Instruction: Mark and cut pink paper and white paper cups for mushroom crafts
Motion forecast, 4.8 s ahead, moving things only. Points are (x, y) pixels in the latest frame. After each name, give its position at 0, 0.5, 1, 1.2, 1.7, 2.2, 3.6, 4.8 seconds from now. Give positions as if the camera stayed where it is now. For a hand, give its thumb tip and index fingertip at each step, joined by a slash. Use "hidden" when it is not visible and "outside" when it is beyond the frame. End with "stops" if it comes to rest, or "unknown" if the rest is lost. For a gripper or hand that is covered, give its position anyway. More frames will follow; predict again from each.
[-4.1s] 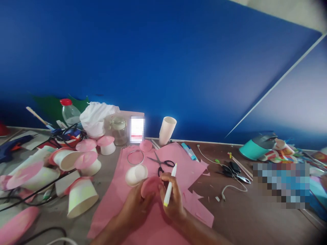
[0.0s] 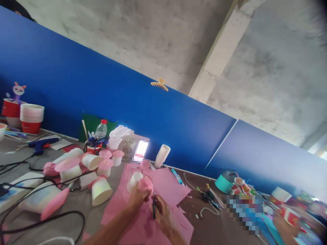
pink paper circle: (146, 185) (144, 188) (147, 189) (154, 202) (156, 206) (160, 192) (156, 188) (151, 190)
black-handled scissors: hidden (155, 203) (166, 191) (166, 188) (175, 184) (172, 188) (167, 191) (164, 192)
left hand: (154, 192)/(147, 193) (152, 190)/(146, 198) (152, 191)/(151, 195) (153, 205)/(158, 195) (148, 213)/(155, 193) (157, 187)/(162, 188) (155, 185)/(154, 185) (151, 186)/(148, 184)

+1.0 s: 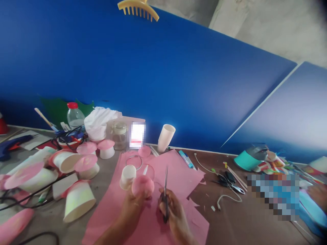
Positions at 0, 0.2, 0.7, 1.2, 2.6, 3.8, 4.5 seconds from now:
pink paper circle: (143, 186) (151, 204) (156, 205) (156, 199) (151, 191) (147, 190) (144, 189)
black-handled scissors: (166, 196) (163, 196) (173, 194) (170, 194) (160, 208) (157, 207) (157, 209)
left hand: (149, 189)/(148, 192) (150, 207)/(156, 196) (147, 213)/(153, 190) (151, 192)/(159, 190) (149, 188)/(148, 186) (145, 185)/(142, 183) (140, 184)/(136, 179)
right hand: (159, 201)/(158, 192) (165, 195)/(158, 192) (169, 203)/(167, 190) (159, 204)/(163, 192) (161, 217)/(151, 215) (155, 213)/(151, 211) (155, 214)/(151, 214)

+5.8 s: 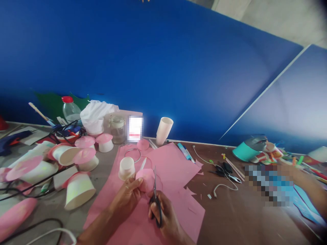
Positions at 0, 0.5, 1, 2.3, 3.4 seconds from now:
black-handled scissors: (155, 196) (156, 195) (160, 194) (161, 192) (166, 186)
left hand: (144, 177)/(138, 178) (144, 177)/(139, 179) (144, 178)/(138, 178) (147, 181)/(143, 182) (147, 182)/(145, 179)
right hand: (153, 201)/(148, 200) (152, 199)/(149, 198) (158, 197)/(152, 198) (160, 194)/(153, 193) (166, 188)/(159, 185)

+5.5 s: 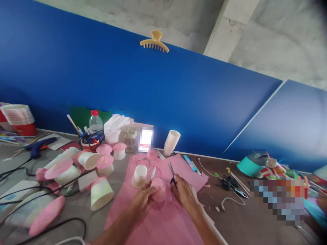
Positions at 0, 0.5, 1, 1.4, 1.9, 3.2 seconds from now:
pink paper circle: (158, 189) (158, 189) (165, 190) (169, 184) (165, 187) (163, 192)
left hand: (160, 186)/(158, 183) (158, 184)/(156, 181) (158, 183)/(158, 182) (161, 184)/(159, 185) (167, 188)/(161, 194) (166, 191)/(165, 191)
right hand: (174, 184)/(174, 177) (171, 189)/(163, 177) (172, 194)/(165, 180) (169, 184)/(167, 179) (166, 186)/(164, 179) (166, 192)/(162, 186)

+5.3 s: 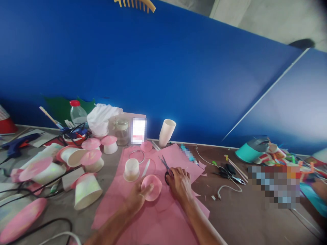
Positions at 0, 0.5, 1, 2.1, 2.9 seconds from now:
pink paper circle: (151, 187) (151, 187) hidden (142, 180) (142, 180)
black-handled scissors: (168, 170) (168, 171) (174, 163) (155, 183) (154, 183)
right hand: (169, 174)/(169, 171) (170, 177)/(170, 172) (176, 166)/(171, 171) (157, 196)/(156, 193) (155, 195)/(153, 191)

